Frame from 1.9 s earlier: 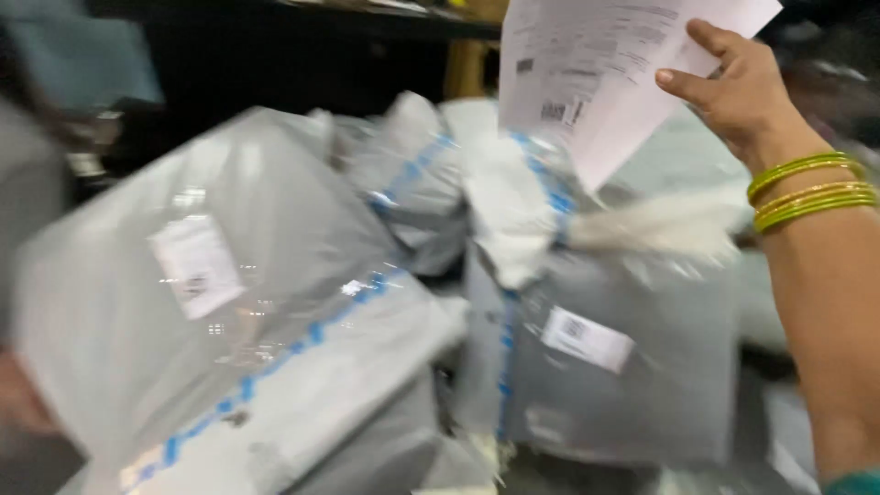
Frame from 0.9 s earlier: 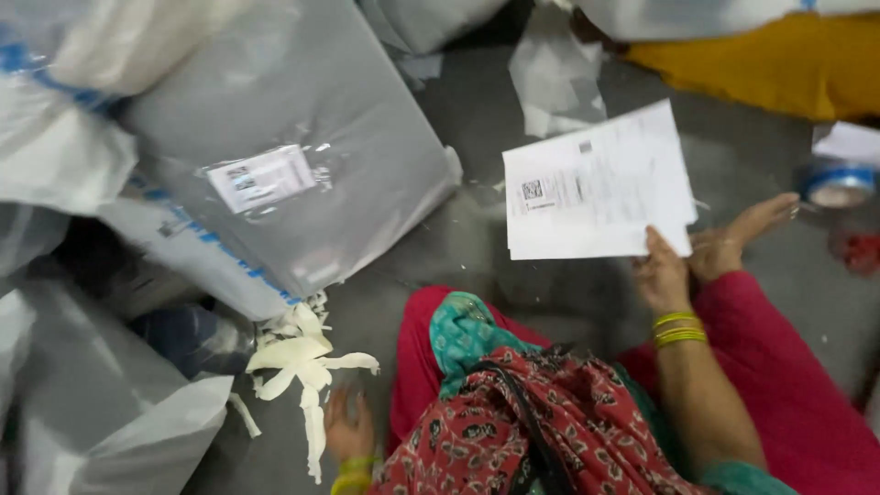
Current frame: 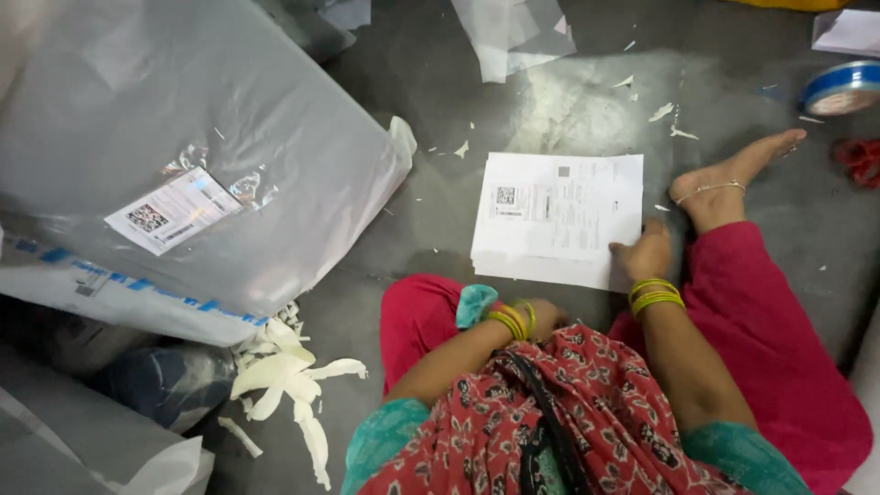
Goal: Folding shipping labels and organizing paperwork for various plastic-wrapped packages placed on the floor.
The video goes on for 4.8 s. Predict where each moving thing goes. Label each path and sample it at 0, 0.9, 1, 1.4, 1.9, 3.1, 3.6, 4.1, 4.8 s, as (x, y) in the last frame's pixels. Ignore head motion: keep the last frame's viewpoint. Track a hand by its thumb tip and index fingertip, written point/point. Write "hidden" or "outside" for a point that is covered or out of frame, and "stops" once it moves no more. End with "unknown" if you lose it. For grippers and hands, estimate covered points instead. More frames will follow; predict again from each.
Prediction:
stack of printed shipping papers: (560, 220) (563, 215) (564, 220) (560, 225) (522, 213) (516, 203) stops
printed shipping label sheet: hidden hidden hidden (572, 226) (595, 208) (582, 245) (579, 246) (582, 239) (575, 244)
left hand: (557, 340)/(557, 330) (552, 279)/(539, 231) (551, 281)/(540, 233) (547, 277)/(538, 222) (543, 261)/(553, 231) (528, 252)/(515, 250) (531, 257)/(517, 244) (529, 252)/(516, 250) (530, 260)/(513, 241)
right hand: (610, 248)/(651, 222) (624, 231)/(648, 219) (623, 215)/(656, 193) (632, 204)/(653, 199) (653, 246)/(654, 240) (619, 264)/(630, 273) (616, 277)/(631, 282) (614, 275)/(624, 277) (612, 282)/(622, 286)

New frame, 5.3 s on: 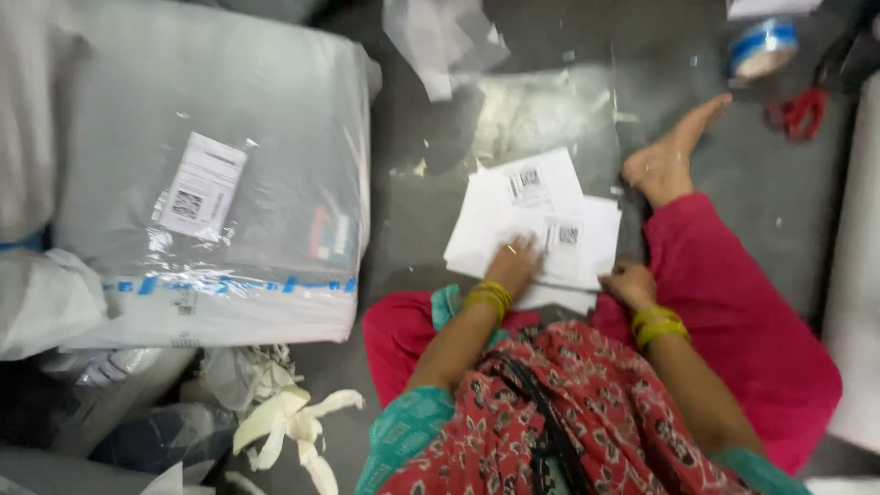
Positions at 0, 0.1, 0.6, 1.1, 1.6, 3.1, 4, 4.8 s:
printed shipping label sheet: (567, 245) (566, 249) (565, 243) (564, 247) (561, 236) (571, 255) (558, 276) (572, 313)
left hand: (527, 268)/(532, 249) (543, 278)/(554, 268) (507, 286)/(520, 275) (506, 281)/(511, 269) (504, 272)/(505, 260) (522, 240)/(523, 240) (511, 258)/(523, 246) (533, 299)/(551, 288)
right hand: (602, 281)/(614, 280) (601, 278)/(613, 276) (590, 272)/(602, 265) (603, 285)/(606, 282) (602, 265)/(611, 271) (607, 245)/(605, 234) (649, 274)/(614, 267) (576, 306)/(579, 283)

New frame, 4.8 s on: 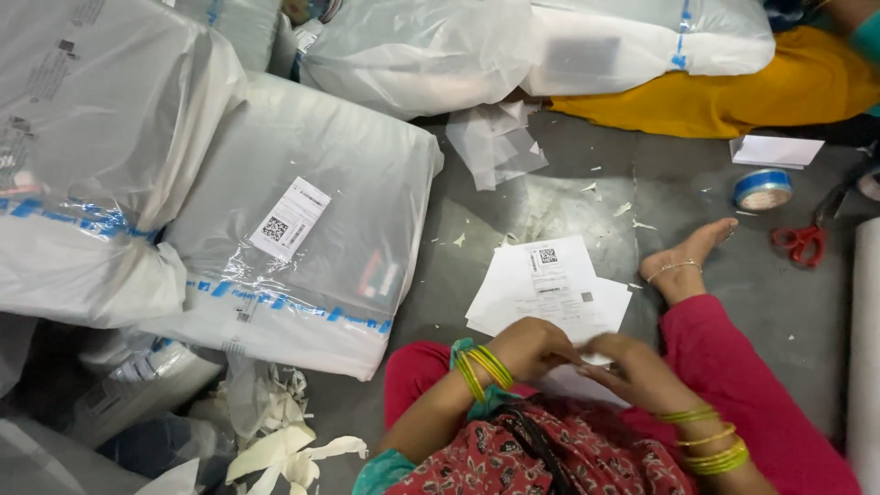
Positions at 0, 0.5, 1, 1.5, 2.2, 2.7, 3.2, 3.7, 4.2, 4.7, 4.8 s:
printed shipping label sheet: (584, 374) (573, 325) (572, 264) (586, 292) (581, 314) (558, 320) (585, 326) (761, 178) (759, 126) stops
printed shipping label sheet: (558, 296) (558, 296) (558, 296) (558, 296) (558, 296) (558, 296) (558, 296) (558, 296) (566, 281) (587, 239) (573, 221)
left hand: (549, 357)/(566, 348) (556, 320)/(566, 316) (562, 317)/(558, 306) (545, 314)/(549, 309) (536, 325)/(547, 319) (515, 324)/(529, 317) (525, 320)/(533, 310) (500, 311)/(502, 304) (523, 349)/(509, 312) (568, 317)/(550, 281) (566, 298)/(555, 273)
right hand: (589, 367)/(592, 348) (592, 338)/(596, 333) (634, 305)/(627, 303) (626, 327)/(617, 319) (637, 341)/(620, 341) (631, 363)/(630, 365) (605, 353)/(598, 360) (712, 249)/(701, 260) (572, 324)/(604, 289) (580, 305)/(589, 291) (569, 312)/(574, 289)

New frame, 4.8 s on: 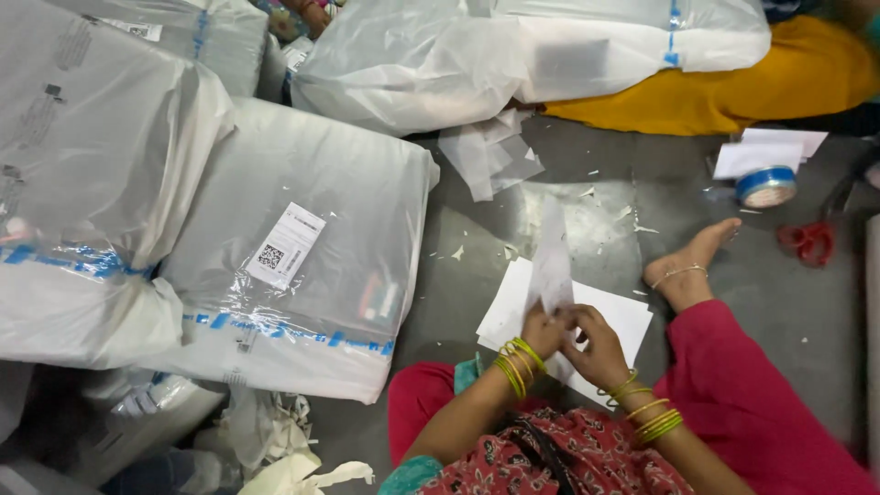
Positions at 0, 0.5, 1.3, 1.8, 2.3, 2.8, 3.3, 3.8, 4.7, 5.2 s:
printed shipping label sheet: (554, 282) (617, 328) (589, 339) (588, 322) (587, 323) (586, 326) (587, 327) (594, 332) (594, 347) (582, 346)
left hand: (570, 315)/(558, 288) (546, 326)/(578, 328) (534, 348)/(541, 345) (536, 352)/(522, 350) (533, 352)/(520, 350) (537, 359)/(517, 358) (537, 357)/(516, 358) (548, 358)/(543, 333) (524, 372)/(533, 361) (525, 363)/(529, 350)
right hand: (575, 329)/(578, 305) (632, 311)/(653, 281) (635, 365)/(622, 362) (616, 364)/(625, 367) (612, 372)/(630, 369) (618, 361)/(632, 367) (618, 356)/(631, 362) (625, 358)/(639, 364) (572, 377)/(578, 380) (616, 366)/(640, 363)

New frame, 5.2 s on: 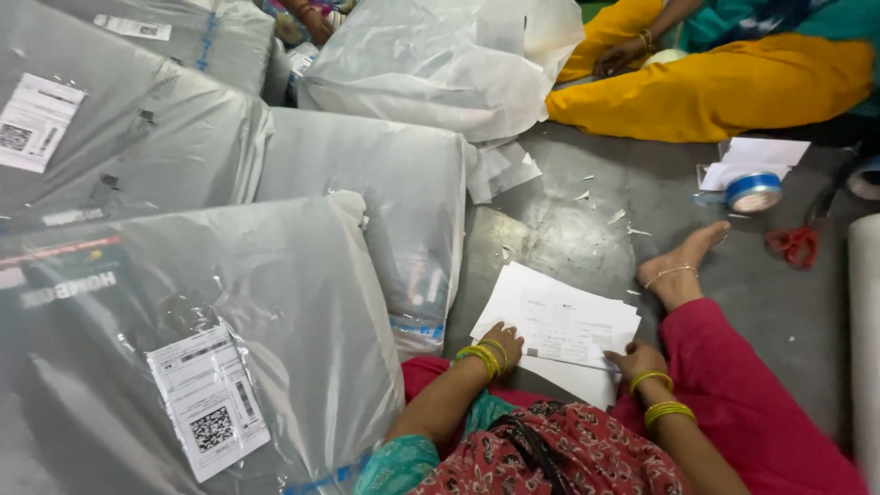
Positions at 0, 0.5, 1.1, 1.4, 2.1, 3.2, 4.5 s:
printed shipping label sheet: (575, 327) (563, 312) (581, 318) (587, 319) (577, 328) (576, 337) (575, 339)
left hand: (516, 352)/(519, 340) (552, 365)/(555, 328) (547, 314)/(548, 314) (551, 313)/(554, 307) (533, 337)/(551, 330) (535, 362)/(547, 356) (536, 362)/(548, 357)
right hand: (604, 354)/(627, 351) (593, 331)/(607, 324) (605, 312)/(606, 304) (614, 320)/(612, 310) (619, 359)/(595, 342) (607, 372)/(595, 361) (608, 374)/(593, 363)

